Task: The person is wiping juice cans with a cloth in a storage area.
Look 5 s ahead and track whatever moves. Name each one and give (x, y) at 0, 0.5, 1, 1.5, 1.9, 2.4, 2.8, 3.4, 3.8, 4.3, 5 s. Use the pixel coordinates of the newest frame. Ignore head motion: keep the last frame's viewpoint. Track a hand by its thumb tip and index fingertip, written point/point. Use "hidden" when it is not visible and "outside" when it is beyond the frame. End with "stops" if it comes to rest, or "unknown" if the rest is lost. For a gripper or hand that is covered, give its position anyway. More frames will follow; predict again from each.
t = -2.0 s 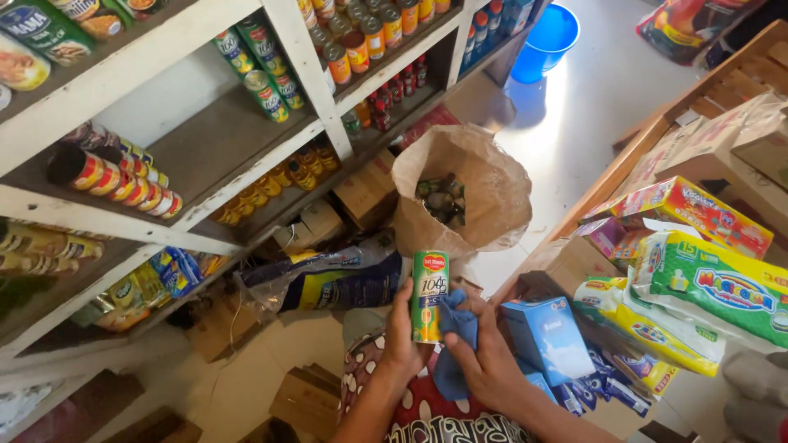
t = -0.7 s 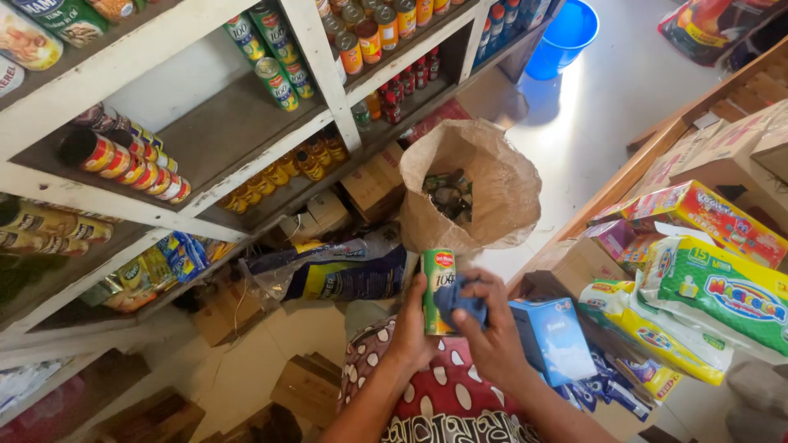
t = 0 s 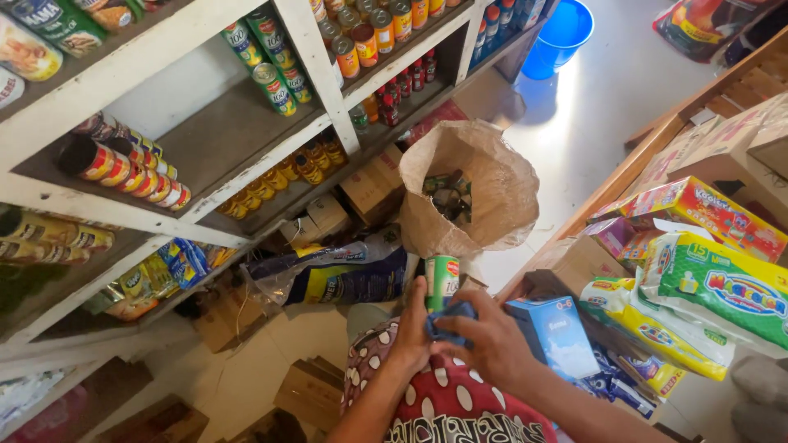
green Del Monte juice can: (441, 290) (449, 301) (434, 287) (434, 288) (442, 294) (458, 310) (463, 313) (451, 312) (448, 316) (446, 324) (440, 307)
blue cloth: (452, 325) (467, 297) (450, 310) (462, 288) (448, 331) (477, 296) (491, 290) (472, 304) (478, 273) (475, 289) (482, 281)
left hand: (417, 283)/(442, 288) (413, 284)/(451, 280) (415, 279)/(437, 276) (417, 279)/(428, 268) (425, 277)/(442, 283) (470, 329)/(463, 281) (468, 336)/(468, 288) (438, 279)/(454, 296) (441, 280)/(452, 295) (438, 279)/(454, 296) (418, 269)/(455, 297)
right hand: (436, 345)/(442, 321) (450, 310)/(458, 301) (435, 326)/(434, 312) (438, 305)/(438, 292) (434, 339)/(434, 326) (468, 311)/(466, 299) (473, 308)/(478, 299) (455, 319)/(454, 307) (461, 295)/(469, 292) (456, 303)/(473, 301) (495, 294)/(476, 254)

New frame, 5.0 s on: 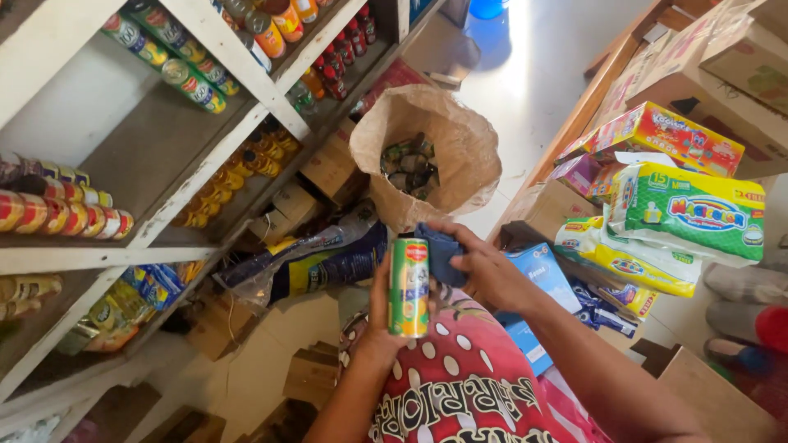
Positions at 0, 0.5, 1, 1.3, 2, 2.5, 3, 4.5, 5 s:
green Del Monte juice can: (409, 287) (412, 280) (415, 290) (415, 289) (424, 295) (421, 297) (426, 301) (420, 292) (422, 298)
blue cloth: (442, 253) (421, 307) (431, 293) (432, 330) (443, 283) (453, 275) (447, 272) (432, 257) (437, 292)
left hand: (380, 253)/(422, 273) (395, 253)/(424, 264) (397, 257)/(430, 269) (395, 260)/(422, 270) (407, 270)/(424, 267) (398, 263)/(438, 267) (405, 261)/(438, 287) (399, 264)/(426, 268) (409, 266)/(438, 283)
right hand: (457, 264)/(432, 226) (417, 320)/(406, 296) (428, 324)/(422, 302) (434, 345)/(419, 321) (438, 300)/(432, 279) (440, 292)/(443, 271) (431, 288)/(433, 274) (415, 258)/(425, 250) (420, 293)/(433, 285)

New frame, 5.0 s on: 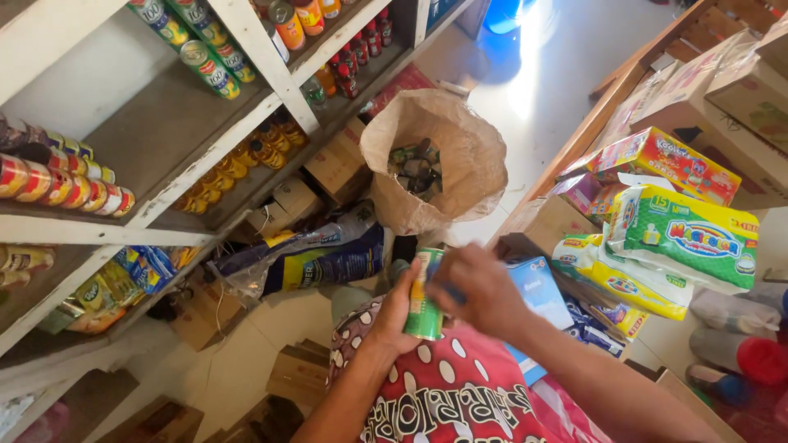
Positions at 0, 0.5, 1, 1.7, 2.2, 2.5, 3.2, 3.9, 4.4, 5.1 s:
green Del Monte juice can: (426, 294) (422, 290) (428, 286) (424, 279) (427, 283) (420, 277) (405, 264) (412, 266) (408, 262) (413, 290)
blue cloth: (446, 288) (436, 311) (453, 259) (442, 279) (451, 254) (460, 249) (440, 296) (408, 300) (411, 296) (435, 255)
left hand: (417, 260)/(443, 281) (415, 257)/(432, 274) (417, 263)/(431, 261) (406, 258)/(423, 261) (421, 258)/(431, 249) (401, 253)/(414, 247) (390, 244)/(399, 242) (398, 251)/(399, 239) (393, 245)/(415, 253) (401, 246)/(422, 262)
right hand: (429, 287)/(442, 281) (420, 311)/(433, 302) (445, 283)/(436, 247) (433, 298)/(429, 277) (443, 276)/(446, 255) (462, 240)/(469, 218) (440, 284)/(429, 274) (406, 318)/(405, 285) (407, 327)/(406, 283) (429, 279)/(429, 246)

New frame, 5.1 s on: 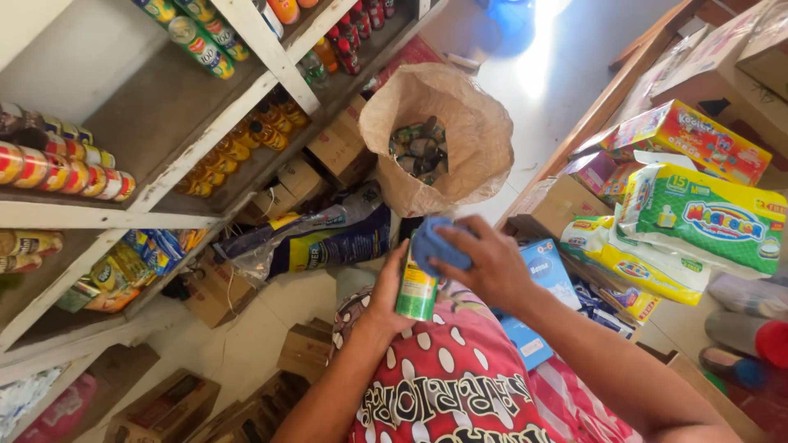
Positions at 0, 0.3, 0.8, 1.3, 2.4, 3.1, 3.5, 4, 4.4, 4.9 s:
green Del Monte juice can: (419, 281) (414, 276) (430, 270) (429, 297) (429, 294) (432, 279) (438, 293) (436, 279) (435, 281) (413, 276)
blue cloth: (438, 246) (438, 258) (431, 314) (434, 279) (435, 269) (434, 308) (448, 270) (455, 287) (479, 212) (431, 286)
left hand: (405, 237)/(427, 252) (402, 241)/(429, 253) (410, 244)/(435, 257) (422, 252)/(435, 255) (411, 244)/(443, 256) (421, 246)/(442, 271) (421, 248)/(443, 273) (420, 246)/(448, 260) (417, 248)/(443, 263) (396, 242)/(422, 251)
right hand: (432, 272)/(432, 237) (432, 284)/(433, 253) (436, 333)/(422, 307) (438, 310)/(427, 279) (435, 297)/(429, 274) (432, 321)/(425, 297) (440, 292)/(438, 264) (448, 303)/(447, 281) (472, 233)/(473, 216) (417, 306)/(420, 272)

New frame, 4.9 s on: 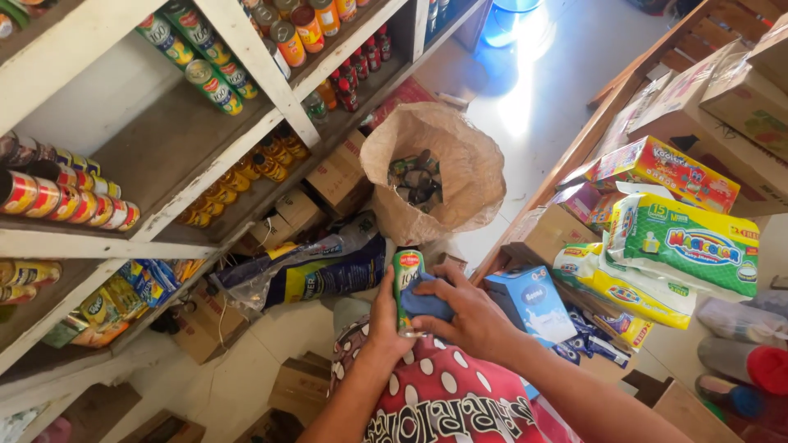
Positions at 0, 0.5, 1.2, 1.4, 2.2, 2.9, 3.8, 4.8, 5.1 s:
green Del Monte juice can: (409, 292) (418, 287) (415, 289) (413, 290) (424, 276) (431, 295) (433, 307) (424, 291) (426, 302)
blue cloth: (427, 300) (422, 312) (433, 307) (435, 291) (427, 304) (474, 241) (445, 269) (425, 326) (430, 297)
left hand: (393, 258)/(418, 267) (401, 266)/(427, 276) (406, 258)/(430, 267) (401, 261)/(426, 270) (416, 258)/(430, 260) (410, 263)/(429, 269) (419, 266)/(438, 282) (405, 266)/(430, 278) (409, 265)/(430, 280)
right hand: (414, 320)/(417, 286) (420, 329)/(417, 306) (421, 317)/(425, 294) (422, 306)/(426, 285) (426, 322)/(423, 303) (458, 242)/(465, 223) (435, 299)/(434, 277) (423, 341)/(425, 322) (426, 323)/(424, 304)

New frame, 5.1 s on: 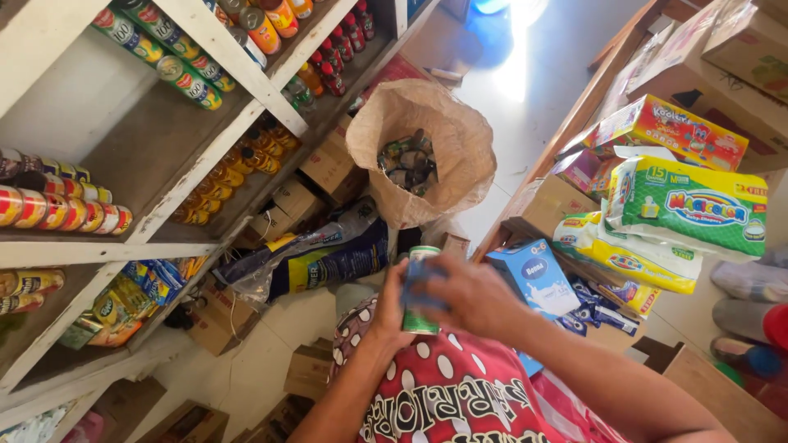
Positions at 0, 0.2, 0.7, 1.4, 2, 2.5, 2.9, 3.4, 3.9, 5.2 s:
green Del Monte juice can: (422, 290) (420, 276) (422, 283) (426, 289) (421, 294) (419, 272) (424, 282) (423, 278) (418, 288) (418, 276)
blue cloth: (422, 287) (415, 305) (442, 282) (430, 308) (431, 278) (425, 314) (428, 289) (422, 315) (459, 247) (410, 322)
left hand: (402, 255)/(425, 268) (402, 254)/(421, 269) (411, 254)/(427, 265) (405, 262)/(427, 261) (411, 257)/(425, 248) (401, 257)/(422, 257) (409, 260)/(424, 262) (408, 260)/(423, 263) (400, 254)/(424, 259) (409, 247)/(418, 241)
right hand: (420, 313)/(417, 293) (415, 329)/(412, 310) (430, 303)/(428, 285) (428, 326)/(424, 308) (424, 296)/(420, 281) (416, 334)/(413, 316) (426, 310)/(421, 289) (418, 326)/(416, 310) (447, 269)/(449, 246) (408, 338)/(417, 325)

